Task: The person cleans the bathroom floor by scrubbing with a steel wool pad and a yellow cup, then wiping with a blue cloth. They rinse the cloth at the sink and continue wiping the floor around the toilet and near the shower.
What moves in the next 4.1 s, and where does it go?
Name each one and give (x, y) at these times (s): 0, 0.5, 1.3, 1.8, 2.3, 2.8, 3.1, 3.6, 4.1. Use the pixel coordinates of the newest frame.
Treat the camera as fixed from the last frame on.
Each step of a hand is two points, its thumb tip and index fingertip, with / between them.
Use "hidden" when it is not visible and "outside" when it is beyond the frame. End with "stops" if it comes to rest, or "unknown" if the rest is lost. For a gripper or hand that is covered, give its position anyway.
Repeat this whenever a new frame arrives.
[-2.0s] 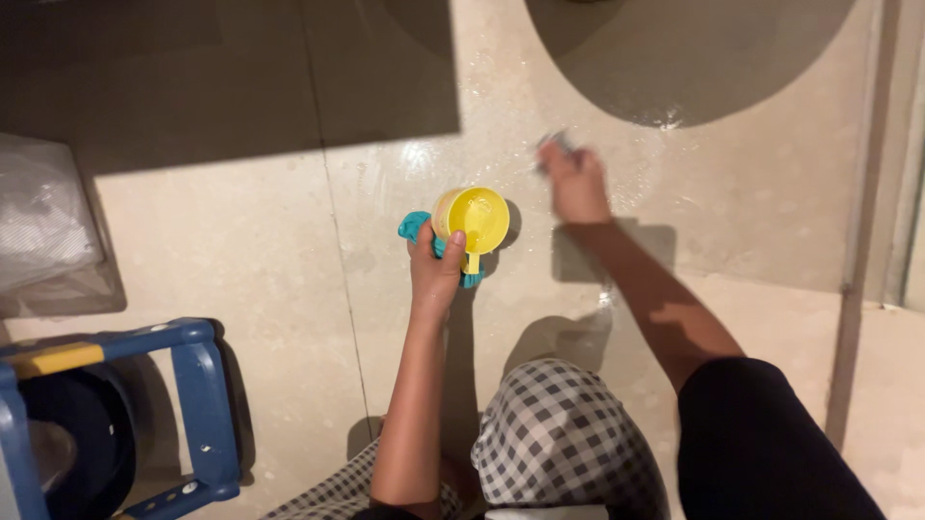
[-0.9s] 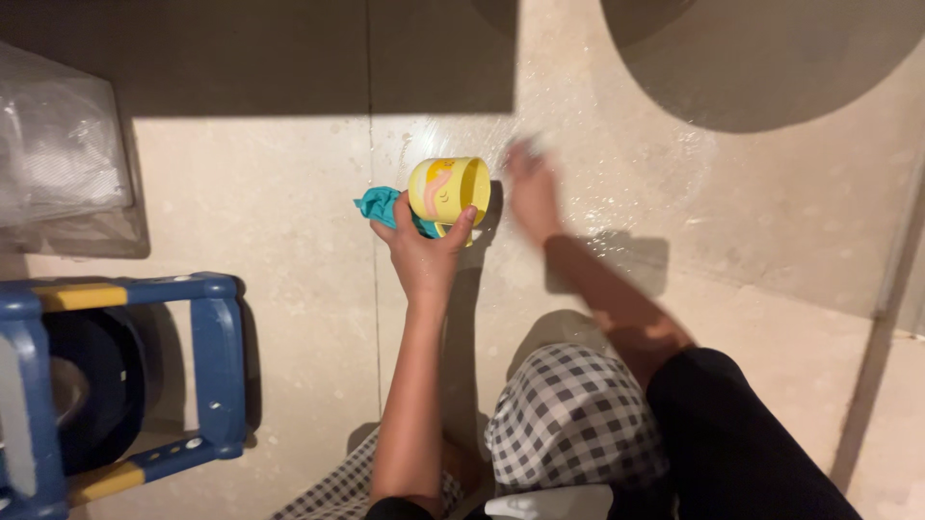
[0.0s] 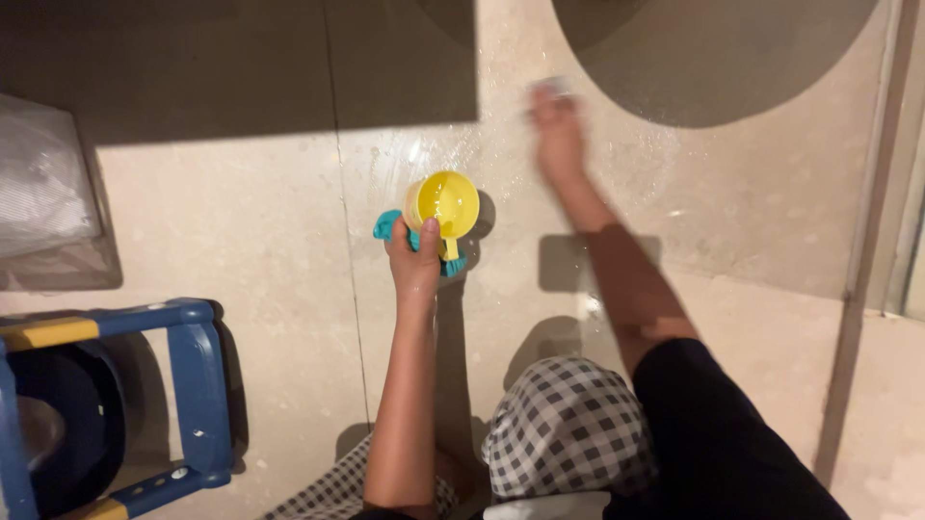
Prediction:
yellow plastic cup: (444, 205) (486, 202) (530, 188) (549, 174) (549, 171) (512, 176) (497, 178) (485, 181) (483, 186)
steel wool pad: (554, 94) (586, 128) (643, 129) (649, 107) (726, 61) (668, 106) (602, 121) (658, 36) (681, 10)
blue cloth: (406, 238) (444, 226) (486, 204) (506, 187) (507, 182) (472, 191) (458, 198) (448, 200) (447, 203)
left hand: (433, 219)/(421, 212) (476, 215)/(462, 207) (522, 198)/(503, 185) (538, 180)/(520, 168) (538, 179)/(521, 164) (499, 184)/(486, 172) (484, 188)/(471, 181) (472, 192)/(463, 184) (469, 196)/(460, 186)
right hand: (543, 90)/(537, 97) (581, 135)/(581, 143) (652, 124)/(653, 112) (651, 108)/(662, 91) (710, 76)/(721, 52) (659, 116)/(663, 107) (609, 110)/(602, 128) (646, 59)/(644, 41) (652, 10)/(654, 14)

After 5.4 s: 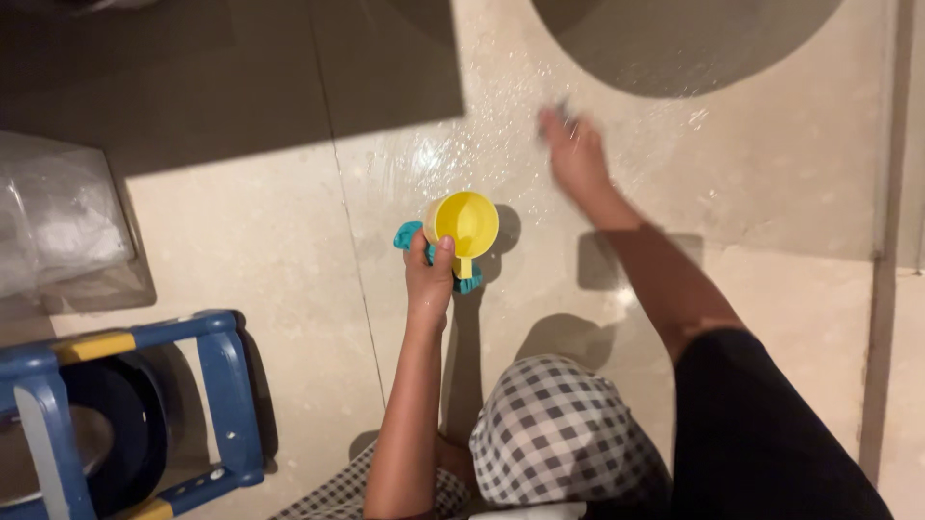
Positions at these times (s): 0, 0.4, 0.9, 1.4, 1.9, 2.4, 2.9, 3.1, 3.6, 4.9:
yellow plastic cup: (462, 225) (459, 223) (455, 219) (462, 218) (496, 218) (547, 233) (573, 232) (580, 238) (575, 239) (685, 314)
steel wool pad: (559, 117) (557, 96) (537, 131) (567, 114) (636, 155) (706, 238) (723, 250) (743, 237) (701, 234) (533, 249)
blue cloth: (425, 250) (422, 248) (415, 241) (424, 242) (457, 240) (500, 246) (526, 245) (533, 248) (530, 250) (576, 271)
left hand: (448, 236)/(444, 228) (445, 237)/(436, 226) (440, 230)/(428, 217) (449, 232)/(440, 220) (480, 228)/(473, 219) (529, 241)/(521, 226) (554, 241)/(547, 228) (560, 247)/(554, 233) (556, 246)/(548, 232) (583, 266)/(573, 231)
right hand: (551, 123)/(554, 134) (549, 115)/(550, 89) (526, 135)/(530, 136) (556, 106)/(553, 124) (624, 154)/(614, 170) (676, 243)/(689, 230) (710, 253)/(709, 237) (718, 245)/(715, 239) (672, 240)/(684, 211) (712, 320)/(712, 313)

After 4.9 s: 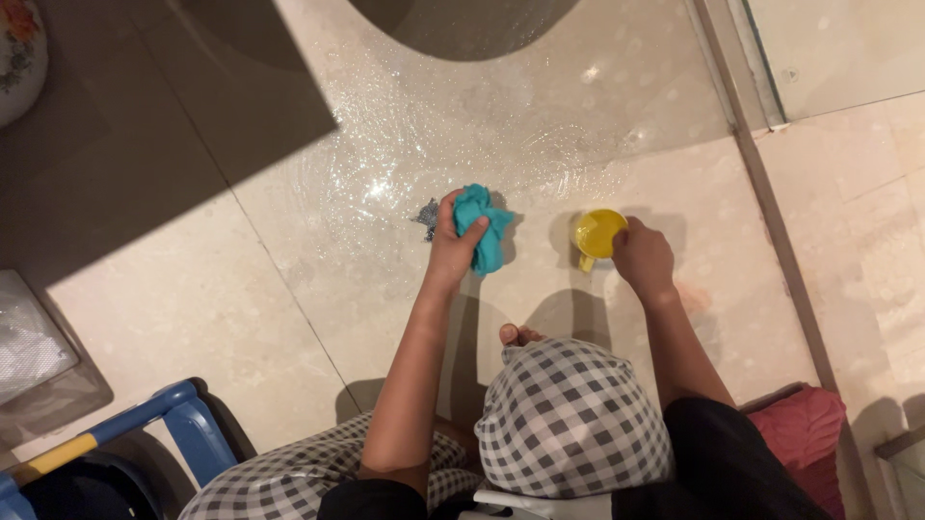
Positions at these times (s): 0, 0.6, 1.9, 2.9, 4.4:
steel wool pad: (431, 218) (431, 218) (438, 219) (376, 207) (347, 209)
blue cloth: (481, 227) (519, 217) (550, 152) (530, 111) (431, 44)
left hand: (484, 220)/(467, 193) (495, 208)/(496, 206) (456, 242)/(429, 213) (394, 212)/(371, 205) (368, 220)/(348, 215)
right hand: (620, 230)/(621, 225) (536, 209)/(544, 204) (496, 143)/(566, 99) (506, 105)/(578, 78) (417, 71)/outside

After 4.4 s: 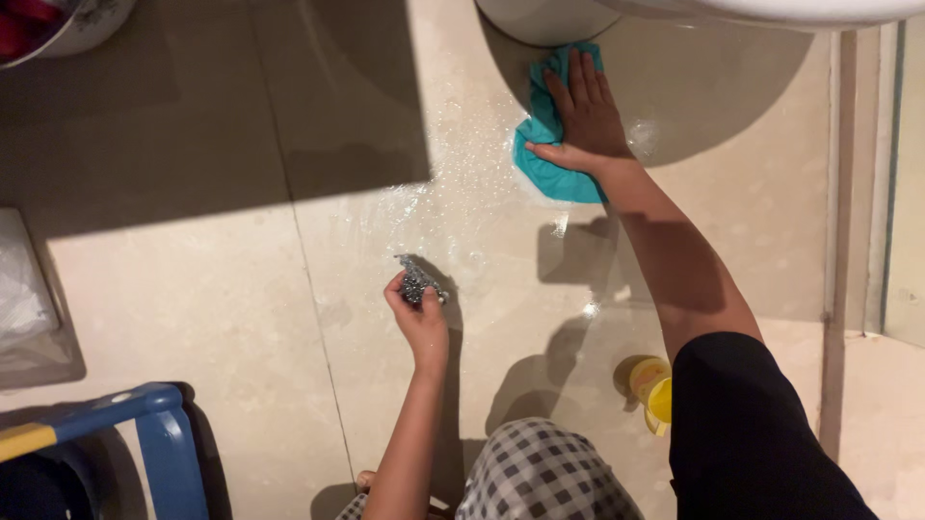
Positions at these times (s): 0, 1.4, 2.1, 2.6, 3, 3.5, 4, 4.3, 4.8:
steel wool pad: (418, 282) (372, 315) (355, 324) (353, 322) (361, 314) (320, 335) (293, 345) (297, 347) (316, 336)
blue cloth: (558, 130) (448, 268) (477, 268) (487, 248) (476, 201) (468, 92) (378, 270) (422, 311) (441, 317)
left hand: (429, 288)/(409, 275) (378, 324)/(359, 317) (359, 335)/(345, 330) (359, 331)/(342, 326) (362, 324)/(346, 317) (314, 347)/(299, 340) (286, 362)/(273, 357) (291, 361)/(279, 357) (312, 350)/(298, 345)
right hand: (532, 150)/(550, 71) (441, 295)/(418, 263) (490, 264)/(507, 220) (506, 264)/(505, 242) (492, 225)/(478, 198) (446, 117)/(442, 80) (382, 285)/(368, 291) (422, 335)/(417, 331) (441, 347)/(417, 323)

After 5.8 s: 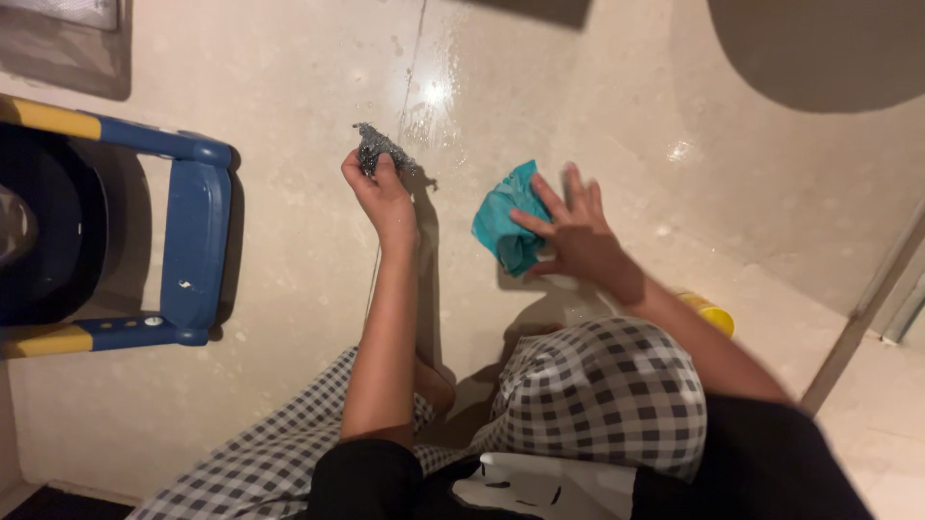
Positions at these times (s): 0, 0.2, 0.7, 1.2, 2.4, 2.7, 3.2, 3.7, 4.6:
yellow plastic cup: (708, 315) (708, 315) (708, 315) (708, 315) (708, 315) (708, 315) (708, 315) (687, 329) hidden
steel wool pad: (380, 152) (379, 155) (382, 167) (398, 157) (447, 158) (552, 174) (627, 342) (666, 341) hidden
blue cloth: (515, 220) (496, 204) (448, 139) (619, 148) (504, 205) (679, 175) (704, 237) (760, 296) (811, 258)
left hand: (384, 157)/(369, 148) (382, 160)/(367, 151) (385, 171)/(371, 163) (396, 162)/(383, 154) (438, 154)/(438, 139) (539, 180)/(544, 151) (676, 333)/(621, 335) (672, 319)/(656, 312) unknown
right hand: (529, 273)/(511, 208) (503, 255)/(463, 214) (433, 182)/(417, 141) (596, 168)/(608, 129) (512, 225)/(506, 187) (643, 202)/(673, 172) (696, 245)/(702, 222) (760, 289)/(770, 289) (868, 214)/(780, 191)

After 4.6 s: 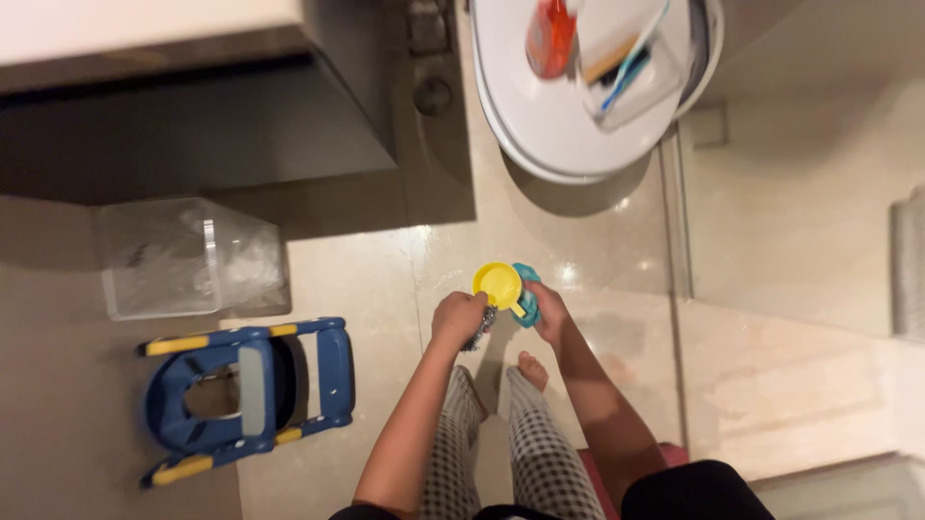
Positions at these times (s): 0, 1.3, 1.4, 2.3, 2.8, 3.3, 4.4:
yellow plastic cup: (497, 285) outside outside outside outside stops
steel wool pad: (481, 325) outside outside outside outside stops
blue cloth: (528, 295) outside outside outside outside outside outside
left hand: (481, 296)/(483, 320) outside outside outside outside outside outside
right hand: (528, 283)/(518, 282) outside outside outside outside outside outside

